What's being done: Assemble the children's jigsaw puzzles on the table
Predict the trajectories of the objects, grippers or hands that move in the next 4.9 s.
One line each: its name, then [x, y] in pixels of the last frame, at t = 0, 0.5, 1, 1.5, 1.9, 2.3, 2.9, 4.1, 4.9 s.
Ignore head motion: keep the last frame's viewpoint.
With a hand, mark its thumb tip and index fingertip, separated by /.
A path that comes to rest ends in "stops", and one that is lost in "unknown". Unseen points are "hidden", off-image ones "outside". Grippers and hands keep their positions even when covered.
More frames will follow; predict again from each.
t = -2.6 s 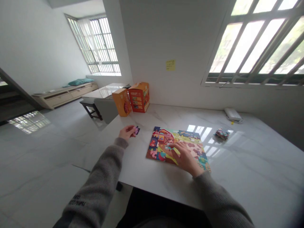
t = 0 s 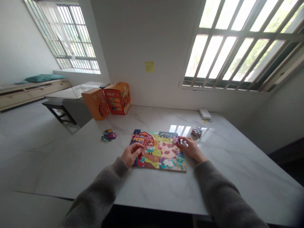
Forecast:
purple jigsaw piece: hidden hidden hidden hidden hidden hidden hidden [112, 138] [156, 150]
left hand: [144, 150]/[144, 150] [169, 138]/[173, 139] [170, 141]/[176, 140] [172, 141]/[176, 139] [171, 141]/[175, 139] [172, 141]/[175, 139] [148, 138]/[151, 136] [112, 141]/[112, 135] [154, 155]/[158, 146]
right hand: [178, 144]/[178, 139] [179, 144]/[177, 141] [179, 143]/[177, 141] [179, 143]/[177, 142] [182, 141]/[179, 138] [182, 141]/[178, 139] [180, 143]/[178, 139] [180, 143]/[179, 137] [158, 147]/[155, 141]

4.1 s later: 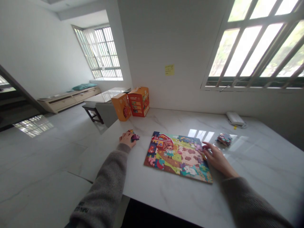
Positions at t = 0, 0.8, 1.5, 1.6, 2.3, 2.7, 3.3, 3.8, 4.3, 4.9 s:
purple jigsaw piece: [134, 137] [178, 154] [179, 150] [178, 150] [180, 153] [181, 150] [179, 156] [195, 149] [183, 152] [185, 153]
left hand: [135, 141]/[134, 136] [175, 159]/[179, 150] [173, 148]/[175, 149] [173, 148]/[175, 149] [178, 153]/[176, 154] [180, 153]/[177, 158] [180, 153]/[178, 155] [177, 152]/[176, 154] [178, 152]/[176, 153] [178, 152]/[176, 156]
right hand: [204, 150]/[202, 143] [180, 152]/[176, 145] [180, 152]/[177, 152] [179, 154]/[177, 153] [183, 151]/[184, 155] [186, 150]/[185, 143] [181, 159]/[178, 152] [197, 154]/[195, 145] [188, 157]/[188, 145] [189, 157]/[187, 151]

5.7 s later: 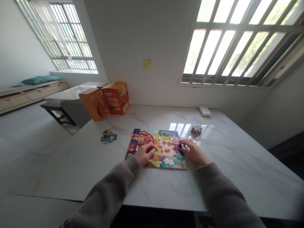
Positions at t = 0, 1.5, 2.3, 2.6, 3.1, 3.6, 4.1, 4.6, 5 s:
left hand: [157, 150]/[156, 152] [177, 153]/[181, 148] [176, 145]/[178, 143] [175, 134]/[177, 132] [175, 134]/[177, 133] [173, 131]/[175, 126] [143, 135]/[146, 134] [110, 138]/[111, 134] [112, 141]/[112, 137]
right hand: [181, 148]/[179, 146] [182, 168]/[181, 156] [182, 169]/[180, 156] [182, 169]/[180, 156] [182, 169]/[180, 155] [182, 168]/[181, 151] [184, 162]/[183, 148] [185, 160]/[185, 147] [185, 158]/[185, 146]

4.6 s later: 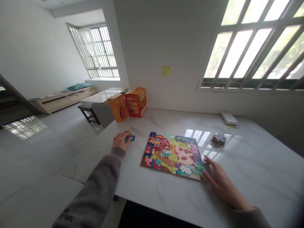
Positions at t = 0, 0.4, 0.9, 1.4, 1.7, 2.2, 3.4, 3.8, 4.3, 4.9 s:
green and purple jigsaw piece: [129, 138] [130, 139] [163, 144] [178, 147] [177, 146] [177, 145] [177, 148] [178, 145] [178, 150] [177, 148]
left hand: [129, 139]/[130, 135] [131, 142]/[131, 138] [160, 148]/[158, 146] [177, 146]/[176, 140] [174, 144]/[174, 141] [175, 144]/[173, 142] [171, 142]/[172, 143] [175, 148]/[173, 143] [176, 147]/[175, 146] [173, 144]/[172, 137]
right hand: [204, 172]/[205, 157] [204, 169]/[204, 156] [181, 151]/[178, 143] [184, 146]/[184, 147] [183, 147]/[183, 148] [182, 148]/[182, 145] [179, 151]/[179, 142] [183, 148]/[181, 144] [184, 148]/[183, 141] [183, 148]/[182, 144]

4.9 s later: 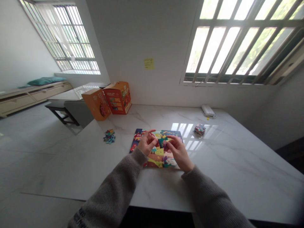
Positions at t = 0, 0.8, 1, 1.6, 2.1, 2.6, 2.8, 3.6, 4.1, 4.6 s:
green and purple jigsaw piece: [162, 142] [158, 147] [156, 153] [150, 161] [149, 161] [151, 162] [152, 163] [157, 163] [162, 163] [162, 162]
left hand: [158, 139]/[157, 132] [156, 143]/[154, 142] [149, 141]/[148, 142] [142, 161]/[142, 162] [143, 166]/[144, 164] [145, 164]/[145, 160] [150, 168]/[151, 160] [157, 168]/[161, 163] [158, 168]/[161, 165] [159, 167]/[161, 167]
right hand: [167, 142]/[166, 138] [159, 153]/[158, 144] [156, 159]/[155, 152] [153, 168]/[151, 163] [154, 169]/[148, 158] [169, 151]/[165, 152] [169, 158]/[165, 161] [169, 164]/[165, 165] [169, 166]/[162, 165] [168, 168]/[163, 166]

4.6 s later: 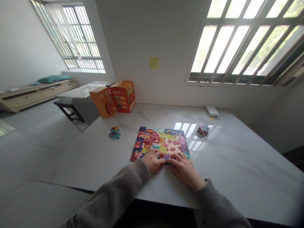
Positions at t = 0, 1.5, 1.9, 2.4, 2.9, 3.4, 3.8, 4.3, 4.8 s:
dark teal leaf-patterned jigsaw piece: hidden [114, 136] [140, 141] [160, 146] [160, 141] [161, 146] [164, 143] [160, 140] [159, 142]
left hand: [162, 164]/[164, 164] [117, 139]/[116, 133] [140, 140]/[136, 140] [161, 147]/[156, 146] [158, 144]/[158, 140] [158, 144]/[157, 143] [160, 147]/[159, 141] [156, 142]/[156, 137] [156, 141]/[155, 136]
right hand: [171, 165]/[166, 163] [173, 166]/[167, 153] [172, 164]/[165, 156] [163, 145]/[159, 142] [163, 145]/[166, 140] [161, 148]/[163, 147] [163, 145]/[163, 146] [170, 140]/[171, 138] [162, 149]/[161, 146]

